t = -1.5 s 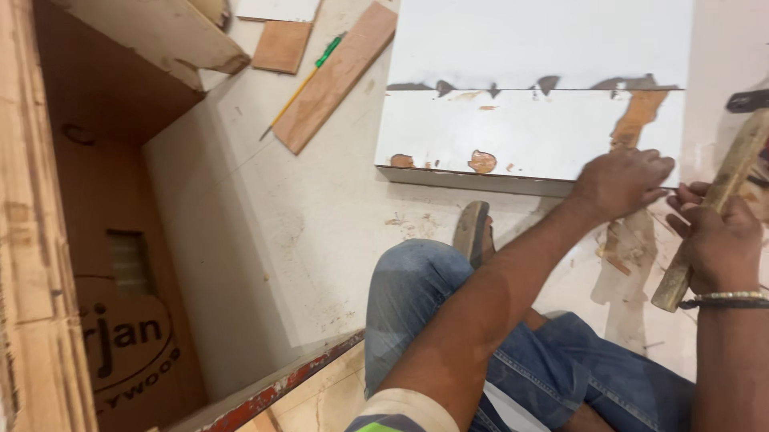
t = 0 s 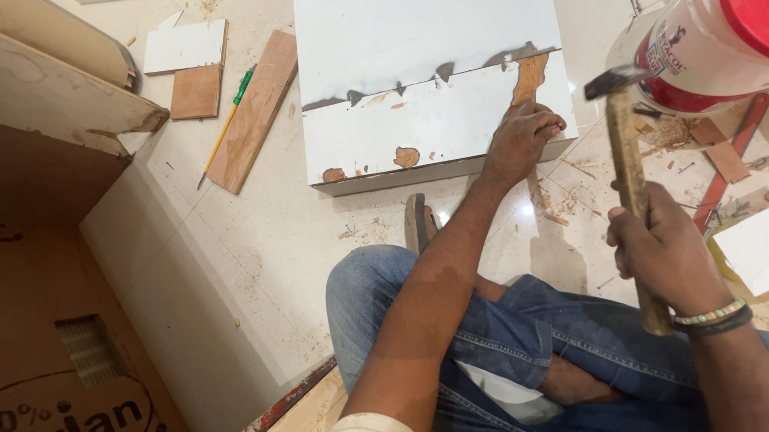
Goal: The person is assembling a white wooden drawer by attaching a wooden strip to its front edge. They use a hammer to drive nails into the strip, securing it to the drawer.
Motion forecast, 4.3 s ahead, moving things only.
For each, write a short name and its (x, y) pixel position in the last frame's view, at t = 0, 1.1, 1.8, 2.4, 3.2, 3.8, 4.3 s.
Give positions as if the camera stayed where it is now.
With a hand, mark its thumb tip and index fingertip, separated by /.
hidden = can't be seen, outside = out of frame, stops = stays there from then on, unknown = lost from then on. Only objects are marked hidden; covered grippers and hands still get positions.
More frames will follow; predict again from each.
wooden-handled hammer: (630, 180) (611, 195) (616, 187) (711, 154) (755, 175) (601, 184) (587, 213)
left hand: (558, 127)/(559, 126) (555, 132)/(553, 131) (550, 154)/(525, 95) stops
right hand: (615, 212)/(620, 205) (603, 225)/(629, 168) (603, 213)/(608, 206) (634, 190)/(647, 203) (676, 200)/(685, 185) (595, 207)/(607, 198) (582, 218)/(585, 215)

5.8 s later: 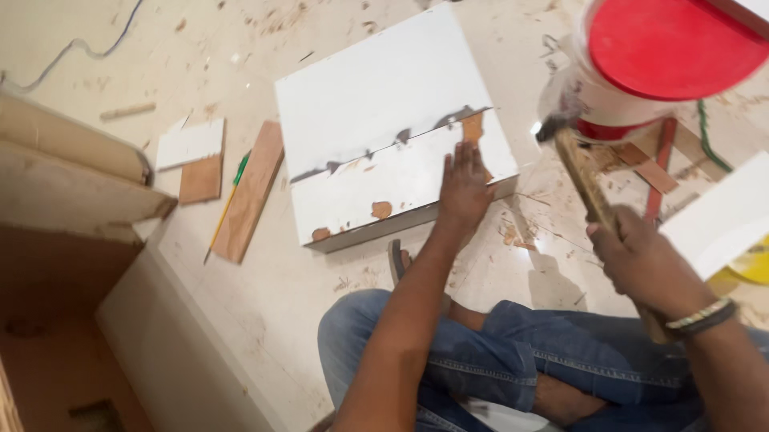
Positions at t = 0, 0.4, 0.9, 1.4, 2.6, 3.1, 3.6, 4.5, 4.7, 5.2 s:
wooden-handled hammer: (597, 210) (621, 221) (633, 221) (625, 222) (628, 222) (633, 220) (628, 214) (572, 248) (544, 247) (489, 233)
left hand: (497, 188)/(474, 148) (492, 174)/(495, 153) (466, 187)/(440, 136) (407, 202)/(414, 154) (560, 301)/(546, 293) (563, 302)/(563, 300) (535, 264)/(548, 246) (448, 174)/(451, 170) stops
right hand: (589, 229)/(596, 243) (611, 238)/(597, 240) (614, 254)/(605, 239) (604, 240)/(596, 231) (611, 240)/(601, 232) (620, 236)/(609, 227) (619, 240)/(608, 228) (558, 269)/(559, 259) (541, 275)/(538, 256) (487, 260)/(489, 234)

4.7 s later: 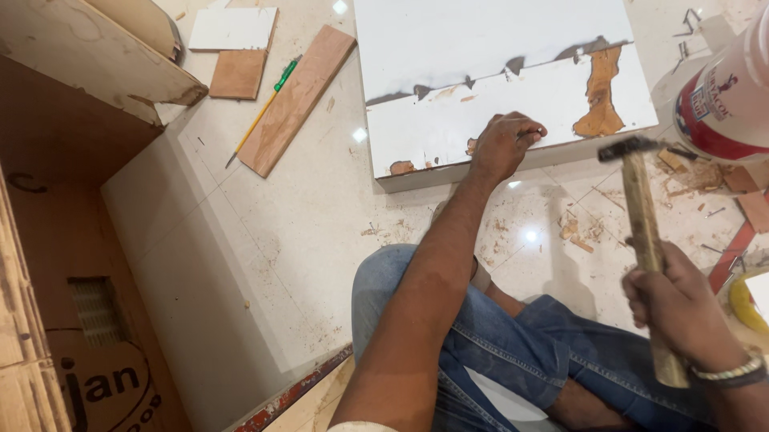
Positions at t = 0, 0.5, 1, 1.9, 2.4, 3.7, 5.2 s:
wooden-handled hammer: (646, 240) (591, 211) (584, 197) (585, 197) (598, 182) (582, 181) (595, 242)
small metal nail: (527, 132) (544, 137) (545, 135) (543, 135) (542, 138) (540, 131) (540, 131)
left hand: (540, 136)/(543, 135) (544, 137)/(545, 135) (546, 135)/(544, 134) (542, 138)/(541, 135) (543, 138)/(543, 138) (527, 153)/(498, 105) (400, 181)/(367, 130)
right hand: (636, 271)/(632, 249) (582, 241)/(587, 212) (580, 226)/(591, 189) (582, 231)/(591, 194) (591, 231)/(604, 192) (617, 206)/(597, 190) (613, 272)/(619, 273)

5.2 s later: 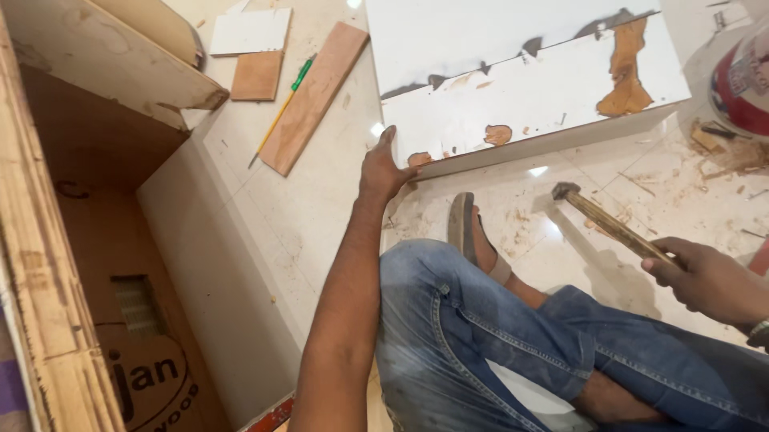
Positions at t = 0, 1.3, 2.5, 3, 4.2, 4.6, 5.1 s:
wooden-handled hammer: (625, 235) (659, 219) (719, 146) (628, 163) (741, 51) (637, 115) (690, 98)
left hand: (421, 177)/(387, 128) (563, 154)/(536, 85) (563, 139)/(537, 87) stops
right hand: (646, 266)/(652, 267) (650, 250)/(643, 243) (658, 179)/(647, 180) (617, 189)/(618, 192) (684, 173)/(684, 157) (636, 184)/(635, 179) (666, 185)/(664, 175)

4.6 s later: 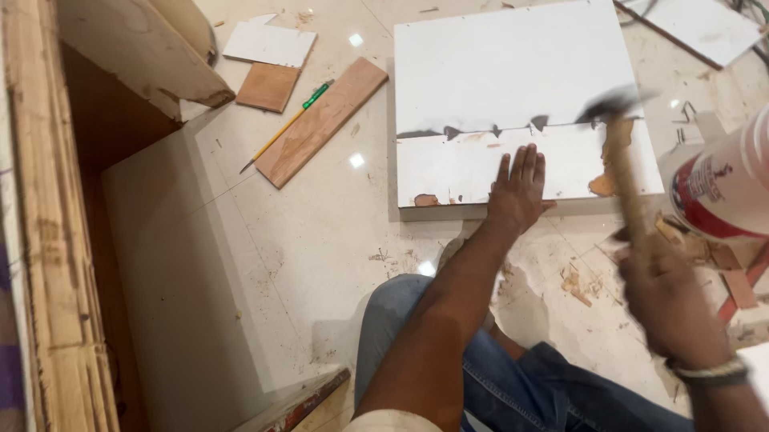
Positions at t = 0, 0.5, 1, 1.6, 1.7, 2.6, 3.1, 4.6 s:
wooden-handled hammer: (632, 210) (679, 206) (732, 187) (621, 258) (615, 281) outside (762, 235) (485, 261)
left hand: (554, 213)/(539, 163) (554, 214)/(538, 162) (540, 214)/(540, 165) (537, 217)/(538, 168) (537, 215)/(536, 166) (687, 309)/(682, 299) (544, 252)/(549, 254) (442, 217)/(443, 215)
right hand: (625, 270)/(623, 265) (651, 276)/(649, 267) (676, 276)/(672, 266) (620, 286)/(623, 282) (608, 311)/(612, 319) outside (741, 381)/(723, 367) (484, 304)/(487, 289)

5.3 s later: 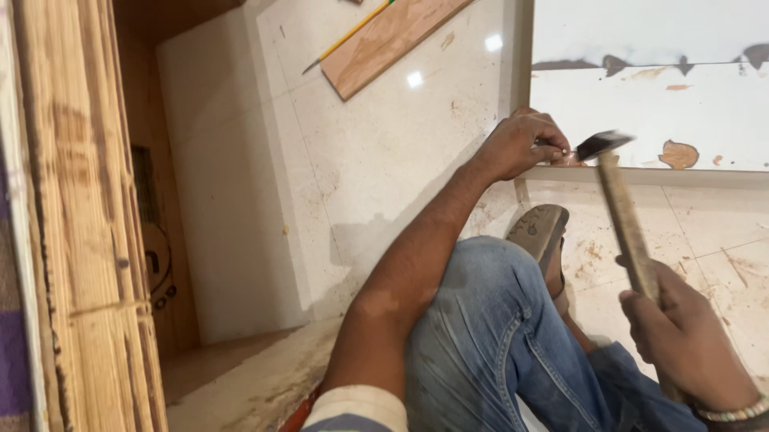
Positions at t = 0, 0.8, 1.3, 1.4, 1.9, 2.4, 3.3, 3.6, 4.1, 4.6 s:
wooden-handled hammer: (632, 240) (648, 258) (617, 229) (611, 226) (707, 200) (742, 271) (749, 289) (683, 179) (740, 159) outside
left hand: (562, 153)/(563, 142) (538, 168)/(530, 148) (539, 169)/(528, 159) (540, 169)/(528, 159) (542, 167)/(532, 158) (542, 169)/(531, 162) (542, 173)/(533, 161) (540, 165)/(531, 153) stops
right hand: (625, 292)/(624, 271) (635, 326)/(633, 296) (608, 291)/(608, 261) (601, 287)/(605, 257) (633, 270)/(638, 244) (638, 276)/(642, 257) (671, 277)/(664, 266) (659, 281)/(655, 277) (652, 259)/(653, 252) (666, 251)/(664, 241)

